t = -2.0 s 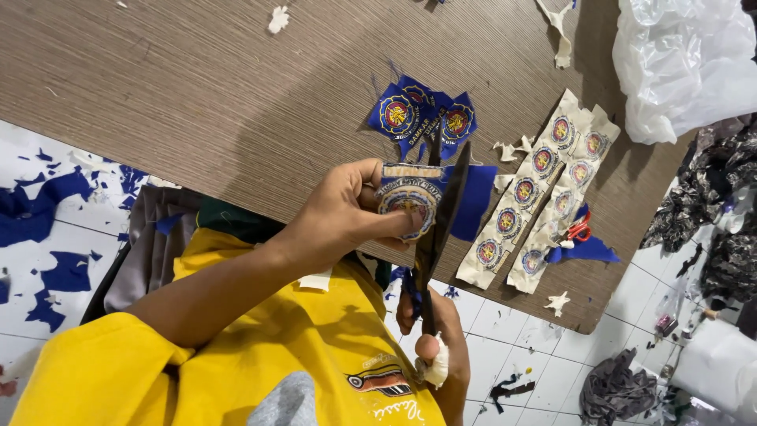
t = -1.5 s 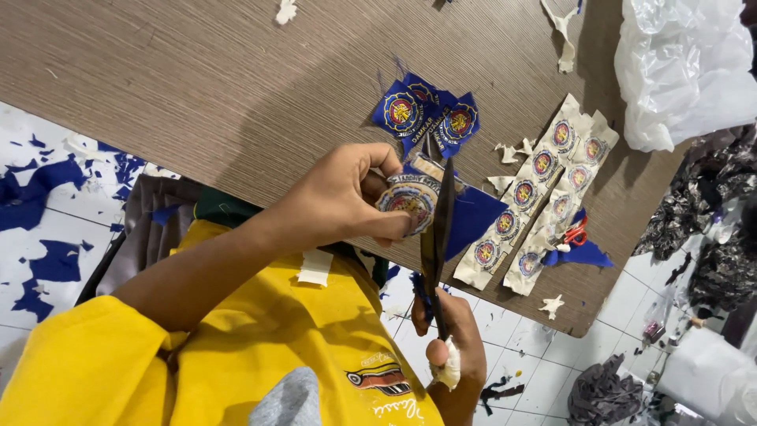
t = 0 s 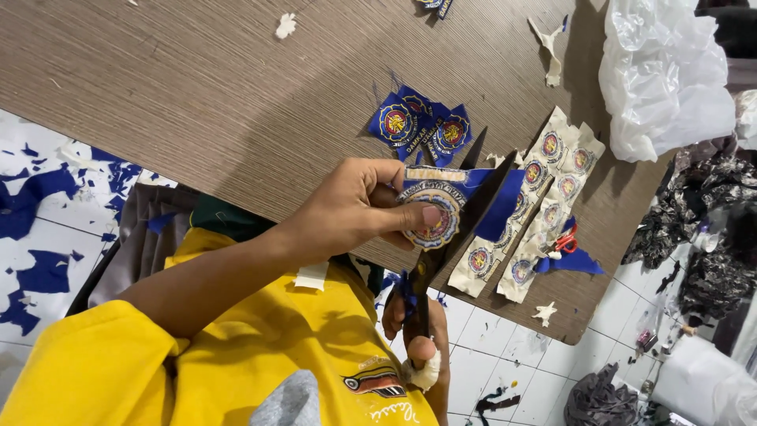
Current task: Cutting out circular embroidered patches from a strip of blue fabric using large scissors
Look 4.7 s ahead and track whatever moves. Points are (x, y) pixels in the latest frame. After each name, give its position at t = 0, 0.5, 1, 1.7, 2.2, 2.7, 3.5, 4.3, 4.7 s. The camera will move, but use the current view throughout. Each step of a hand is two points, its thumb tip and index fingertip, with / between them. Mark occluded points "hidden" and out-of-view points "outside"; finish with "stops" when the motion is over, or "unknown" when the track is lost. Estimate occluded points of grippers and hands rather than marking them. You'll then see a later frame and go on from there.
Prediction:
large black scissors: (433, 260) (438, 259) (440, 263) (440, 264) (437, 261) (431, 261) (428, 244) (438, 259) (441, 259)
round embroidered patch on blue fabric: (431, 213) (436, 219) (432, 218) (431, 221) (428, 225) (465, 229) (424, 212) (426, 238) (427, 244)
left hand: (436, 216)/(421, 211) (440, 222)/(441, 209) (439, 226)/(421, 223) (439, 222)/(394, 230) (444, 193)/(448, 189) (443, 224)/(442, 205) (432, 215)/(443, 184) (437, 233)/(416, 210) (438, 240)/(408, 207)
right hand: (431, 352)/(398, 321) (440, 357)/(397, 317) (438, 350)/(407, 320) (443, 356)/(406, 325) (436, 354)/(408, 322) (423, 344)/(399, 316) (408, 327)/(398, 311) (434, 345)/(403, 295) (442, 341)/(407, 293)

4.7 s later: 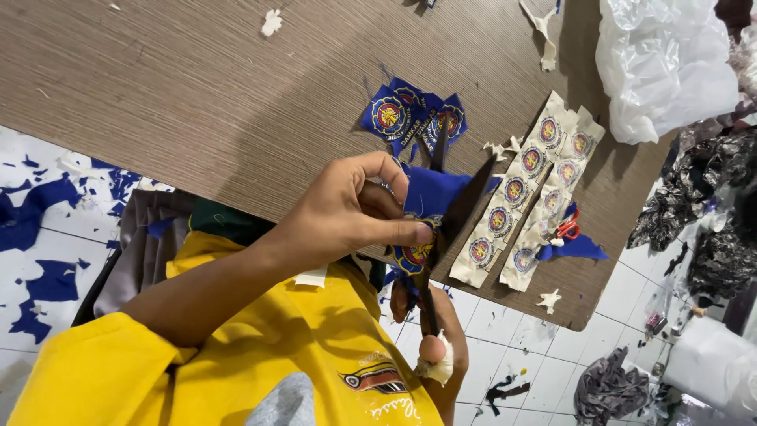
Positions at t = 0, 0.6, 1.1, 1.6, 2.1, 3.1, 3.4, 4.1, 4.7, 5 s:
large black scissors: (433, 254) (449, 239) (448, 239) (450, 237) (450, 237) (436, 254) (432, 255) (388, 269) (375, 254) (378, 250)
round embroidered patch on blue fabric: (418, 240) (435, 251) (432, 251) (437, 253) (439, 256) (406, 235) (386, 196) (351, 169) (361, 196) (367, 202)
left hand: (429, 236)/(398, 204) (435, 240)/(388, 218) (432, 242)/(379, 215) (435, 242)/(383, 220) (439, 244)/(390, 233) (415, 278)/(421, 233) (397, 195)/(405, 199) (368, 163)/(365, 153) (377, 192)/(357, 204) (383, 195)/(371, 205)
right hand: (435, 338)/(401, 290) (423, 346)/(393, 308) (419, 342)/(398, 310) (418, 345)/(395, 311) (413, 339)/(395, 312) (414, 338)/(401, 318) (419, 333)/(400, 315) (399, 344)/(364, 338) (390, 324)/(356, 317) (366, 288)/(355, 310)

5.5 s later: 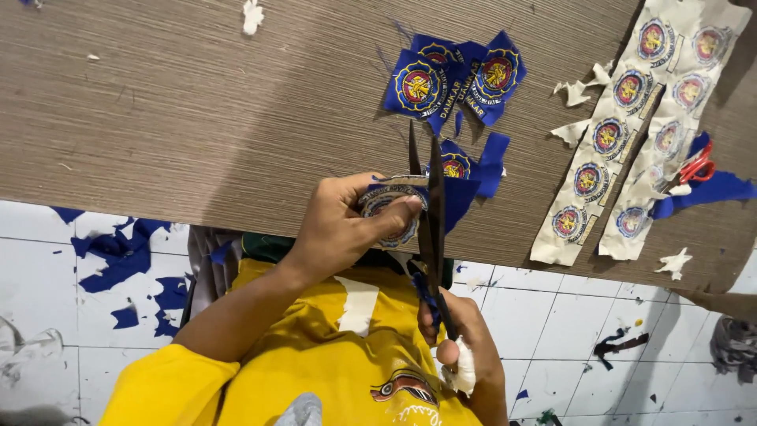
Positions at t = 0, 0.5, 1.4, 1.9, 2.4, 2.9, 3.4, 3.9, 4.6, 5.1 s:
large black scissors: (433, 254) (440, 258) (439, 268) (441, 275) (432, 264) (431, 263) (429, 257) (428, 268) (428, 261) (430, 258)
round embroidered patch on blue fabric: (393, 213) (399, 213) (388, 219) (383, 224) (390, 210) (379, 199) (385, 206) (391, 236) (391, 245) (391, 247)
left hand: (416, 203)/(405, 213) (424, 204)/(406, 216) (411, 219)/(418, 219) (402, 224)/(365, 231) (411, 212)/(384, 230) (412, 208)/(401, 177) (402, 209)/(404, 181) (401, 201)/(405, 193) (405, 210)/(407, 202) (406, 210)/(407, 205)
right hand: (454, 351)/(427, 328) (459, 353)/(429, 328) (453, 359)/(443, 338) (452, 362)/(444, 340) (468, 364)/(433, 344) (444, 364)/(428, 337) (444, 357)/(422, 329) (452, 364)/(418, 333) (444, 354)/(425, 333) (441, 353)/(427, 330)

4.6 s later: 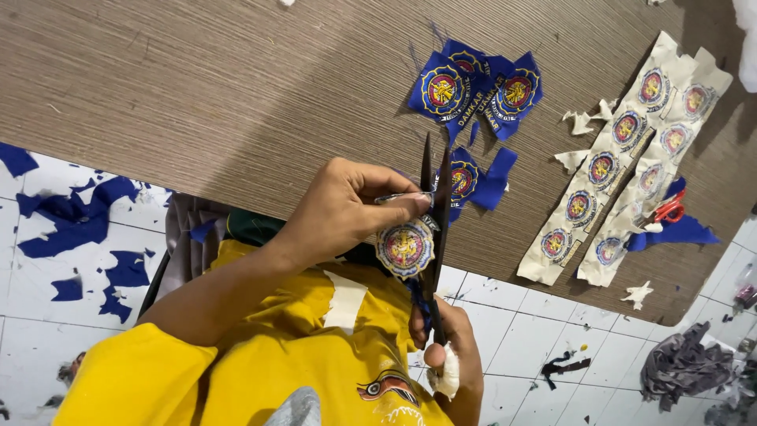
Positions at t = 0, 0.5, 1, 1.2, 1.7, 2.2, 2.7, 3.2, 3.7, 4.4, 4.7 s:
large black scissors: (432, 263) (433, 261) (433, 261) (434, 261) (434, 260) (434, 260) (458, 238) (531, 222) (561, 216) (446, 277) (441, 273)
round embroidered patch on blue fabric: (405, 241) (405, 243) (406, 246) (406, 246) (403, 243) (401, 245) (407, 241) (398, 272) (413, 260) (405, 179) (405, 184)
left hand: (425, 208)/(426, 201) (426, 208)/(426, 203) (428, 210)/(430, 205) (429, 211)/(429, 203) (428, 207)/(429, 203) (426, 207)/(426, 206) (412, 218)/(435, 189) (429, 271)/(438, 230) (421, 275)/(428, 256) (415, 197)/(395, 189) (418, 201)/(399, 186)
right hand: (445, 356)/(417, 335) (441, 355)/(418, 332) (438, 354)/(417, 329) (437, 356)/(416, 329) (443, 354)/(418, 328) (439, 355)/(418, 330) (442, 326)/(427, 307) (425, 273)/(449, 278) (438, 264)/(463, 273) (463, 362)/(418, 331) (463, 376)/(427, 349)

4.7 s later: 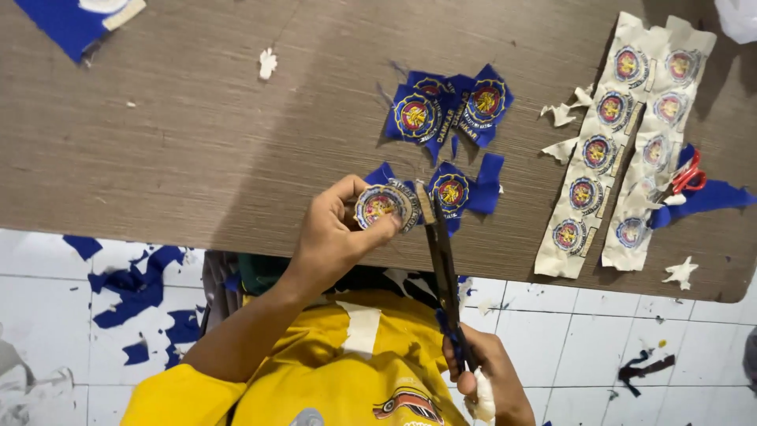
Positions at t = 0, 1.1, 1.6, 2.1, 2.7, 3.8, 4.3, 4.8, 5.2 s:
large black scissors: (446, 284) (549, 189) (545, 189) (545, 190) (451, 288) (436, 275) (438, 271) (445, 275) (519, 259)
round embroidered patch on blue fabric: (386, 208) (415, 236) (407, 236) (406, 241) (383, 206) (396, 214) (396, 212) (397, 211) (400, 203)
left hand: (401, 221)/(381, 211) (419, 247)/(411, 209) (421, 250)/(413, 203) (424, 261)/(418, 227) (410, 222)/(372, 186) (419, 231)/(372, 204) (418, 232)/(376, 202) (416, 235)/(379, 201) (403, 208)/(412, 176)
right hand: (477, 381)/(449, 361) (452, 253)/(469, 260) (441, 257)/(460, 262) (441, 252)/(460, 257) (458, 382)/(425, 350) (436, 365)/(427, 349) (439, 363)/(432, 353) (433, 337)/(440, 352) (481, 330)/(484, 323)

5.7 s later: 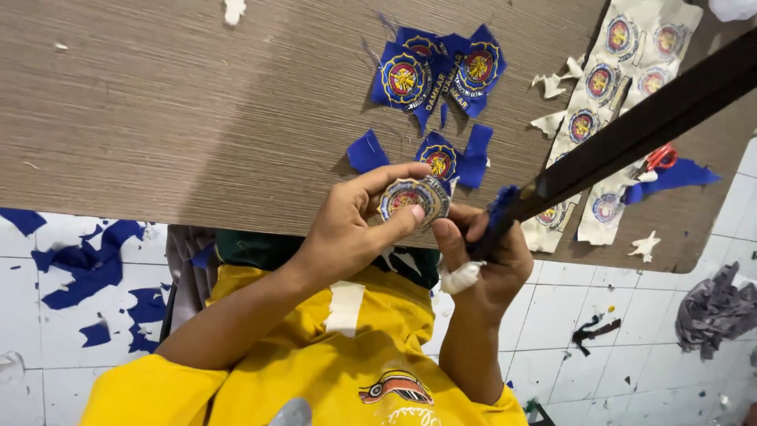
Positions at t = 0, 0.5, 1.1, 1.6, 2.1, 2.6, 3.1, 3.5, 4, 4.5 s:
large black scissors: (574, 169) (576, 154) (475, 247) (475, 251) (486, 249) (476, 245) (469, 245) (519, 223) (492, 224) (611, 219)
round embroidered patch on blue fabric: (414, 202) (403, 208) (375, 184) (376, 190) (372, 190) (373, 194) (371, 188) (385, 183) (397, 183) (439, 214)
left hand: (422, 212)/(429, 173) (422, 223)/(425, 171) (396, 185)/(383, 167) (397, 191)/(383, 169) (398, 194)/(385, 169) (399, 203)/(385, 174) (395, 192)/(383, 170) (393, 185)/(390, 178) (398, 198)/(405, 179) (433, 227)/(441, 207)
right hand: (441, 226)/(469, 242) (447, 213)/(464, 234) (446, 317)/(487, 288) (455, 300)/(512, 320) (465, 298)/(508, 314) (463, 287)/(510, 317) (444, 305)/(497, 312) (465, 283)/(474, 286) (450, 296)/(469, 275) (463, 230)/(486, 252)

